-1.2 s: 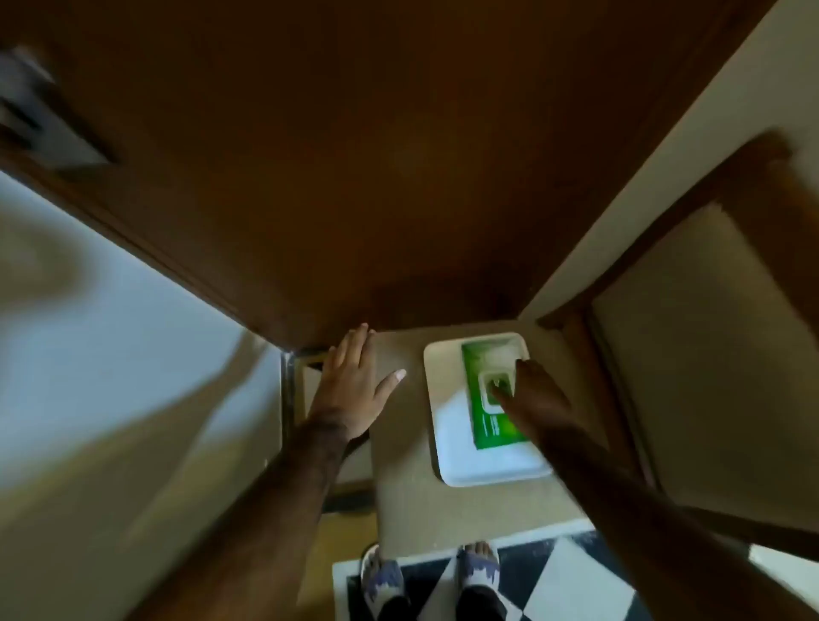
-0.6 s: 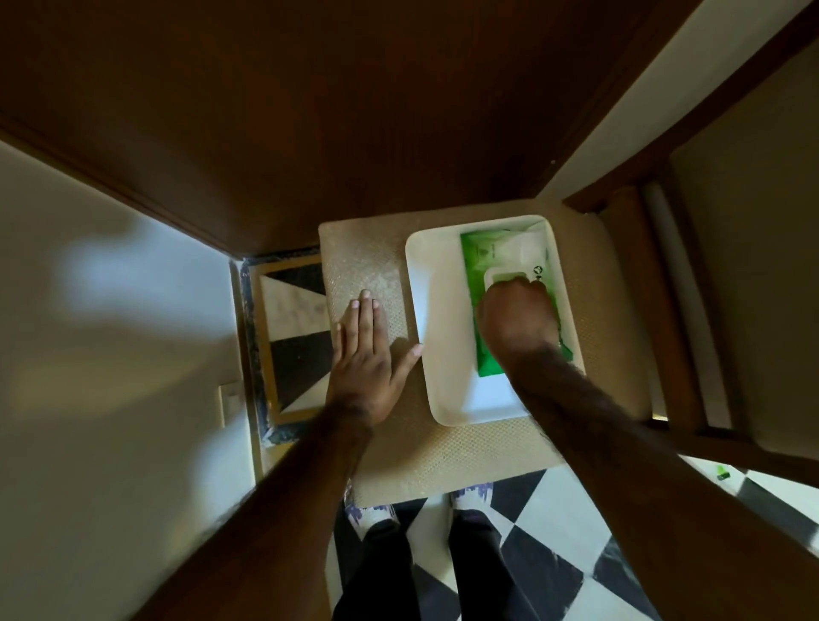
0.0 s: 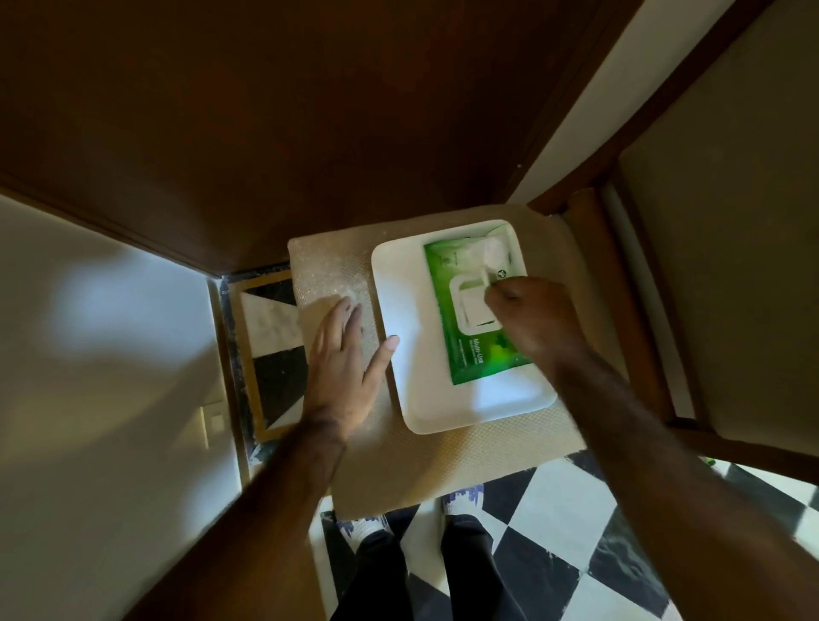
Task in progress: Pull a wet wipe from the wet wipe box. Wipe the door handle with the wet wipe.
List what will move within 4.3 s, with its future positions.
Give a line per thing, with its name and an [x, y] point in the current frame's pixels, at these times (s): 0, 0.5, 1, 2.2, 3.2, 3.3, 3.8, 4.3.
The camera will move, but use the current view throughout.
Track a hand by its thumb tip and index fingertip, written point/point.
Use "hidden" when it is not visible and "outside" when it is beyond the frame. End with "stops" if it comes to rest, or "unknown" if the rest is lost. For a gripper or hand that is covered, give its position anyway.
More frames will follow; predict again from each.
white wet wipe: hidden [488, 298] [434, 259] outside hidden hidden hidden hidden
green wet wipe pack with white flip lid: [477, 305] [494, 311] [485, 305] [403, 491] hidden hidden hidden hidden
left hand: [394, 336]/[359, 303] [484, 301]/[468, 286] [427, 262]/[411, 256] outside/[7, 194] unknown
right hand: [492, 288]/[493, 311] [531, 283]/[521, 293] [469, 331]/[471, 301] outside unknown

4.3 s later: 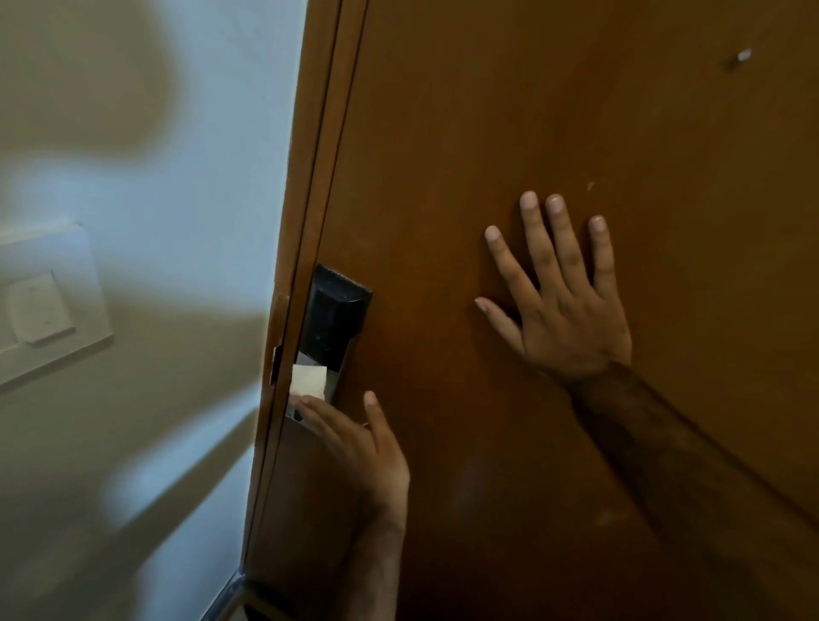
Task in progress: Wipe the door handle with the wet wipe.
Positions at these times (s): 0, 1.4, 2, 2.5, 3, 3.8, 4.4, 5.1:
white wet wipe: [308, 383] [327, 394] [335, 400] [342, 405] [319, 381] [327, 406] [341, 438] [382, 458]
left hand: [370, 393]/[304, 390] [388, 420]/[321, 399] unknown
right hand: [487, 295]/[506, 219] [487, 298]/[506, 218] [488, 298]/[507, 219] [486, 297]/[508, 218] [486, 296]/[507, 218] [488, 296]/[508, 217] [488, 296]/[506, 219] [399, 466]/[399, 449]

